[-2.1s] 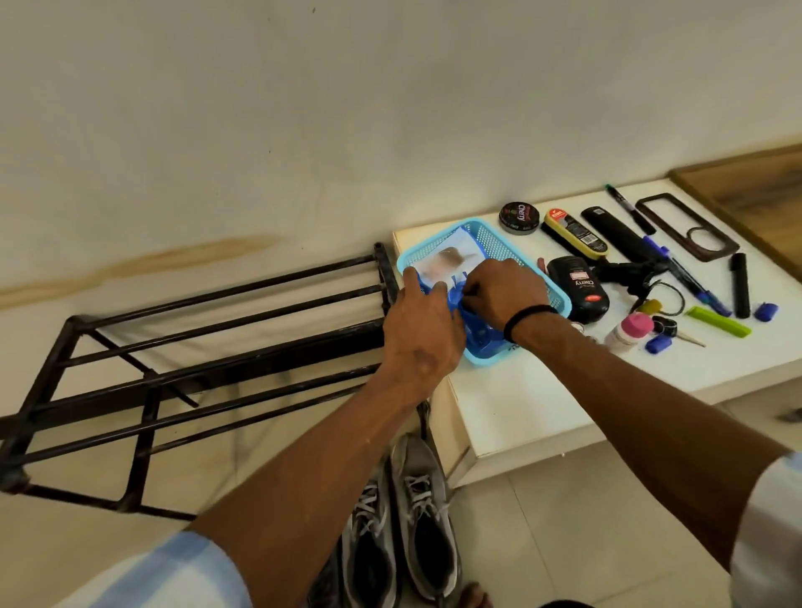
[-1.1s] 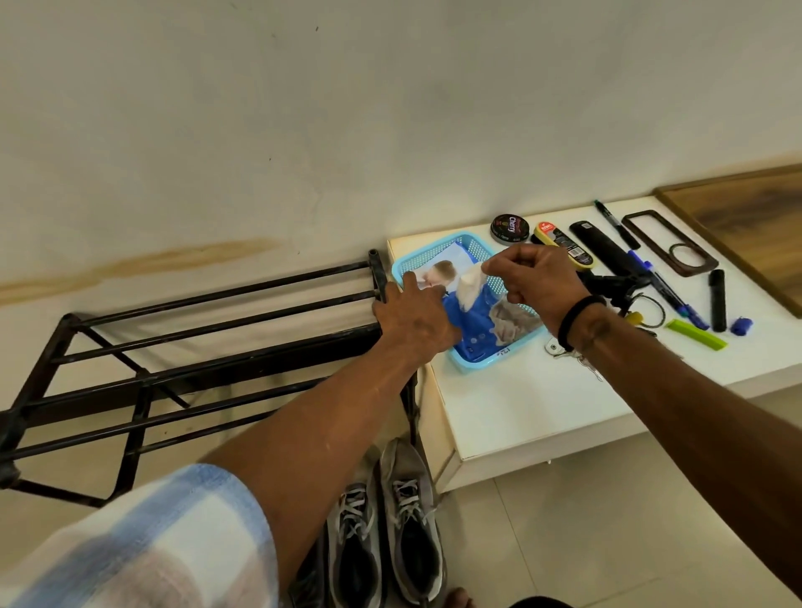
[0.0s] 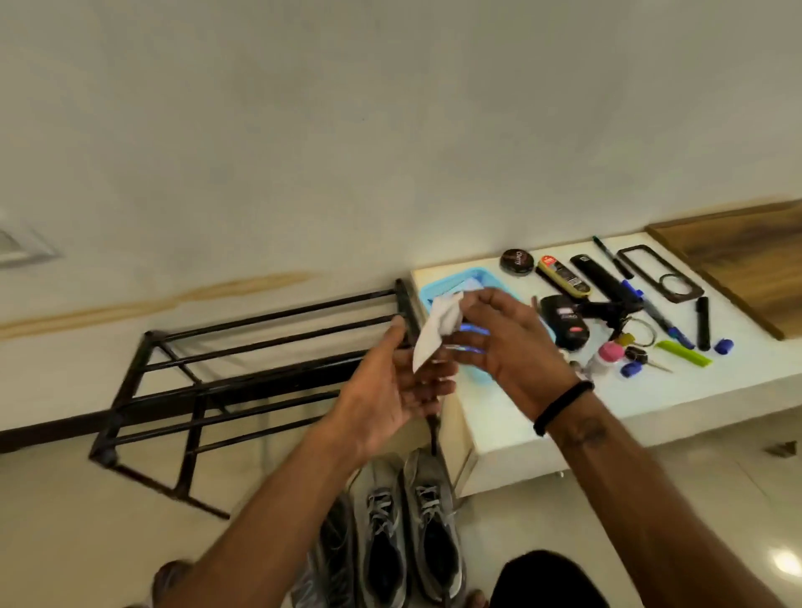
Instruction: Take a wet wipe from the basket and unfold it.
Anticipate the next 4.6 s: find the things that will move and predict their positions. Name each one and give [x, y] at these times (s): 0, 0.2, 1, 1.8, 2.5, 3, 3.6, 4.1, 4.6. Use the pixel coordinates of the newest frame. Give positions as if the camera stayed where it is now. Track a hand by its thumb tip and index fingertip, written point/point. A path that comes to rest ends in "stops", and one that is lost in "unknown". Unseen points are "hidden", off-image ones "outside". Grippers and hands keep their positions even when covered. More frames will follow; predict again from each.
white wet wipe: [437, 326] [349, 476] outside outside outside outside outside outside outside
left hand: [407, 324]/[449, 360] [326, 469]/[348, 459] outside outside outside outside outside outside outside
right hand: [463, 303]/[460, 310] [394, 454]/[387, 468] outside outside outside outside outside outside outside

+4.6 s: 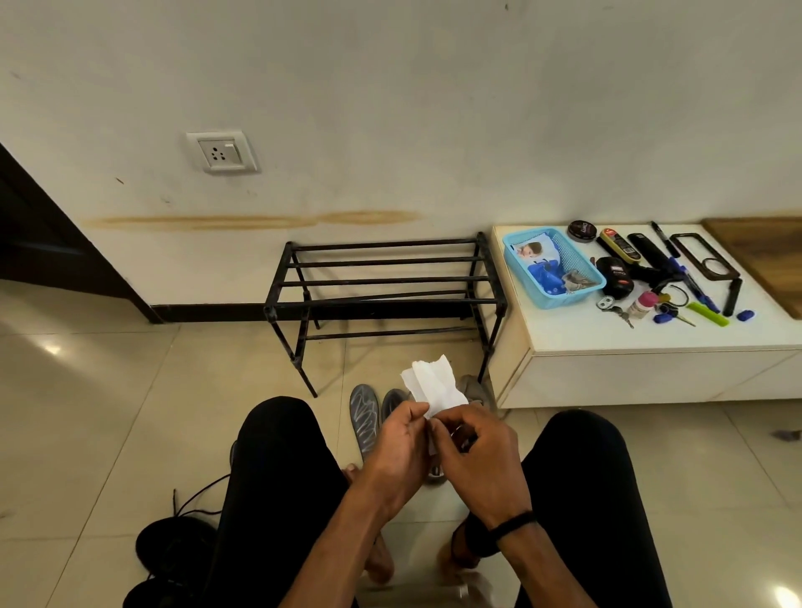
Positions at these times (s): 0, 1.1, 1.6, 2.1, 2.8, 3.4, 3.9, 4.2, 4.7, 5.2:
white wet wipe: [434, 385] [443, 404] [450, 431] [466, 397] [445, 440] [445, 408] [440, 398] [440, 400] [395, 424] [446, 471]
smaller white wet wipe piece: hidden hidden hidden hidden hidden hidden hidden hidden [522, 391] [477, 415]
left hand: [422, 411]/[454, 407] [452, 441]/[455, 432] [438, 421]/[464, 431] [440, 403]/[460, 400] [445, 424]/[445, 414] [413, 404]/[407, 398] [367, 389]/[361, 382] [357, 389]/[351, 381] [379, 403]/[381, 394] [447, 417]/[464, 417]
right hand: [432, 427]/[433, 426] [450, 420]/[449, 422] [462, 404]/[454, 408] [441, 418]/[441, 416] [453, 408]/[454, 406] [487, 401]/[485, 401] [526, 392]/[526, 391] [542, 388]/[542, 385] [551, 370]/[548, 367] [492, 392]/[496, 382]

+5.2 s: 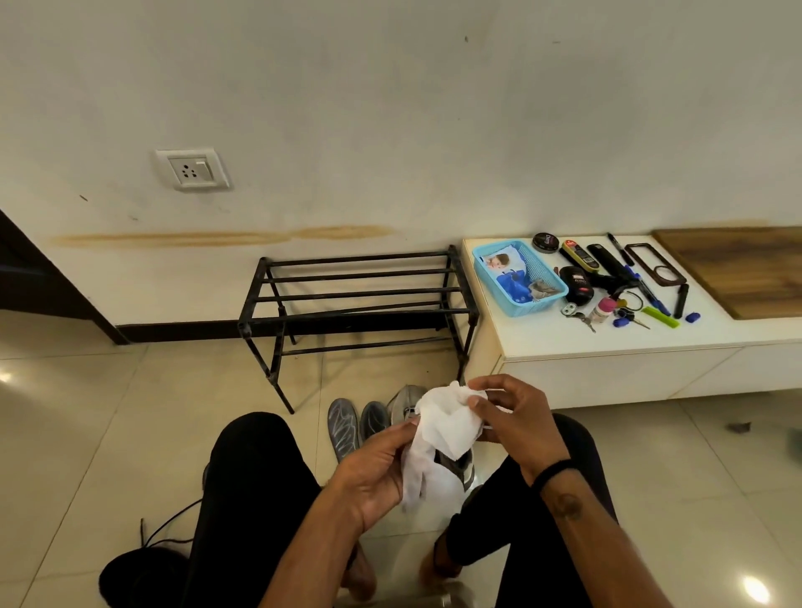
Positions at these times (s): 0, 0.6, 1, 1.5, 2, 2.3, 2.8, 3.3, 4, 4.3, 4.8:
white wet wipe: [424, 476] [429, 437] [479, 315] [466, 263] [474, 252] [475, 269] [477, 298] [483, 328] [421, 362] [404, 491] [443, 463]
smaller white wet wipe piece: [451, 420] [497, 374] [547, 268] [524, 265] [516, 283] hidden hidden hidden hidden hidden hidden
left hand: [422, 423]/[439, 422] [441, 381]/[451, 378] [511, 276]/[505, 276] [510, 278]/[518, 275] [505, 282]/[516, 272] [498, 279]/[522, 269] [499, 268]/[490, 264] [514, 309]/[501, 293] [407, 282]/[424, 314] [387, 463]/[376, 452] [373, 429]/[376, 432]
right hand: [465, 397]/[468, 387] [507, 377]/[510, 368] [549, 273]/[553, 269] [524, 266]/[532, 265] [517, 284]/[511, 278] [506, 275]/[515, 272] [508, 288]/[498, 280] [526, 289]/[545, 298] [444, 356]/[430, 338] [405, 439]/[403, 440] [447, 445]/[459, 423]

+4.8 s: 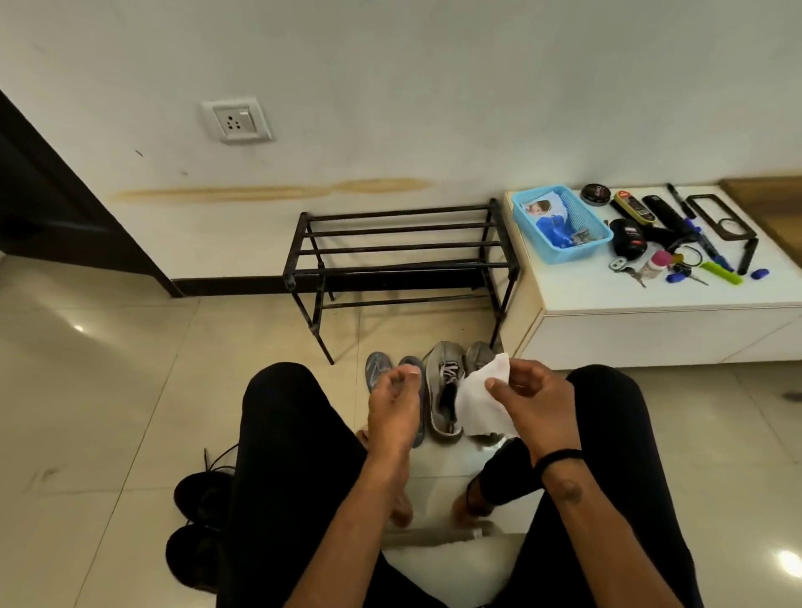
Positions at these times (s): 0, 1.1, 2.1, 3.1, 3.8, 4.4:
white wet wipe: [482, 401] [457, 381] [496, 383] [440, 406] [464, 401] [461, 397]
left hand: [415, 366]/[418, 369] [410, 358]/[453, 361] [410, 382]/[412, 381] [406, 380]/[456, 400] [453, 388]/[465, 391] [454, 399]/[457, 386]
right hand: [488, 384]/[500, 365] [455, 347]/[464, 319] [495, 382]/[503, 375] [423, 434]/[413, 424] [472, 390]/[476, 370] [470, 402]/[477, 388]

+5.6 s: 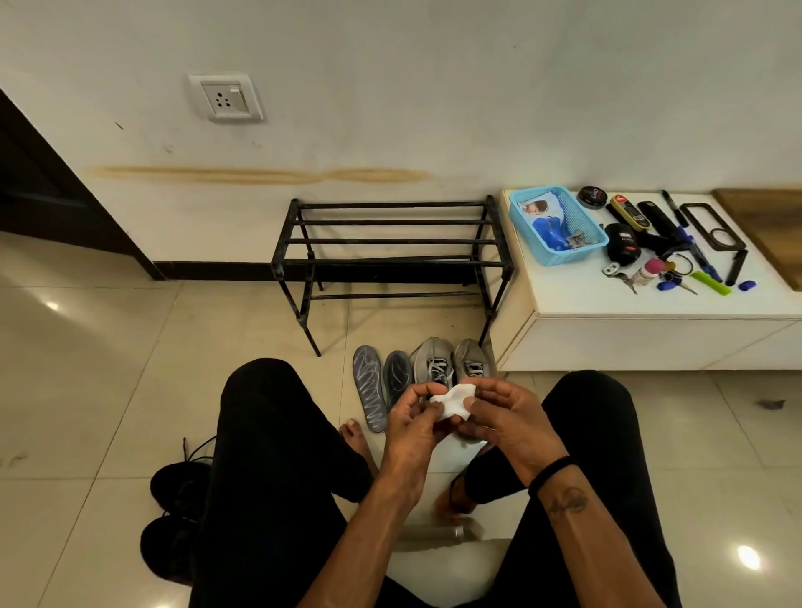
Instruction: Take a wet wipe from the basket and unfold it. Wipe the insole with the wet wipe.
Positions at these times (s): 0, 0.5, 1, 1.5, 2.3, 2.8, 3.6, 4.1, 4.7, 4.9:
white wet wipe: [454, 401] [454, 408] [449, 411] [454, 404] [439, 343] [433, 341] [430, 331] [480, 281] [583, 164] [624, 108]
dark insole with white scribbles: [397, 379] [397, 379] [397, 379] [397, 379] [397, 379] [397, 383] [404, 364] [455, 290] [495, 164] [506, 110]
left hand: [445, 409]/[450, 395] [450, 403]/[440, 392] [449, 405]/[439, 397] [425, 383]/[451, 396] [380, 415]/[365, 430] [375, 440]/[341, 433] [406, 390]/[406, 393] [460, 317]/[461, 323] [501, 194]/[456, 191] outside
right hand: [466, 406]/[462, 388] [462, 410]/[464, 390] [453, 414]/[459, 407] [443, 417]/[446, 401] [439, 346]/[438, 338] [432, 341]/[433, 334] [430, 330]/[428, 324] [478, 285]/[485, 273] [592, 160]/[608, 144] [638, 102]/[664, 78]

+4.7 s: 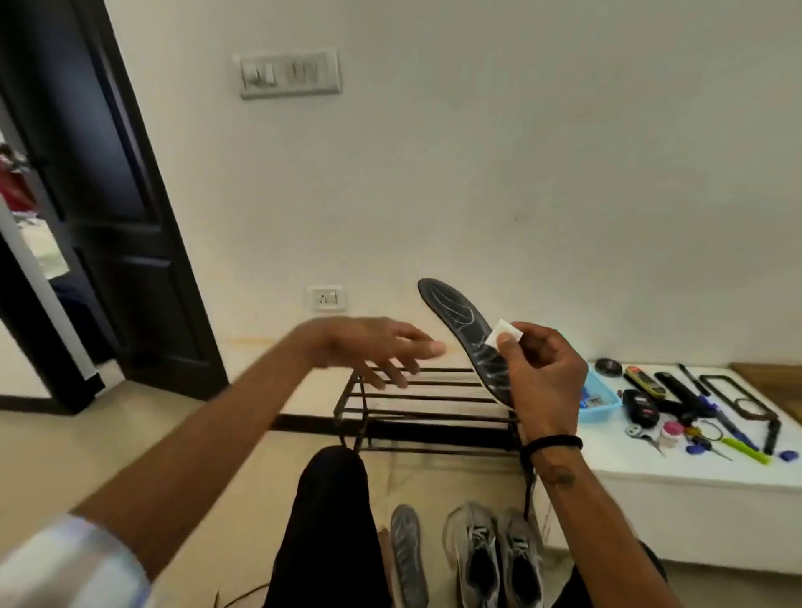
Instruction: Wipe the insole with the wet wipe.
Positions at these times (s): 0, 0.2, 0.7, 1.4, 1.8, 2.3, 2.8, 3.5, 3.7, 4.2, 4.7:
white wet wipe: [503, 335] [507, 311] [469, 407] [411, 404] [420, 402] [404, 406] [400, 418] [417, 411] [400, 422] [437, 414] [396, 426]
dark insole with white scribbles: [471, 336] [471, 311] [425, 403] [422, 485] [429, 480] [430, 488] [432, 502] [436, 491] [434, 497] [442, 492] [435, 504]
left hand: [447, 344]/[441, 347] [353, 229]/[350, 258] [365, 353]/[429, 347] [379, 431]/[423, 436] [385, 425]/[424, 421] [391, 425]/[430, 419] [394, 430]/[431, 425] [393, 431]/[432, 425] [393, 431]/[429, 423] [394, 429]/[439, 431] [397, 432]/[436, 434]
right hand: [505, 333]/[514, 326] [510, 310]/[522, 300] [465, 411]/[472, 396] [411, 408]/[411, 391] [414, 403]/[419, 389] [398, 408]/[399, 400] [395, 420]/[394, 410] [411, 414]/[410, 407] [393, 424]/[394, 416] [430, 416]/[434, 408] [391, 428]/[392, 419]

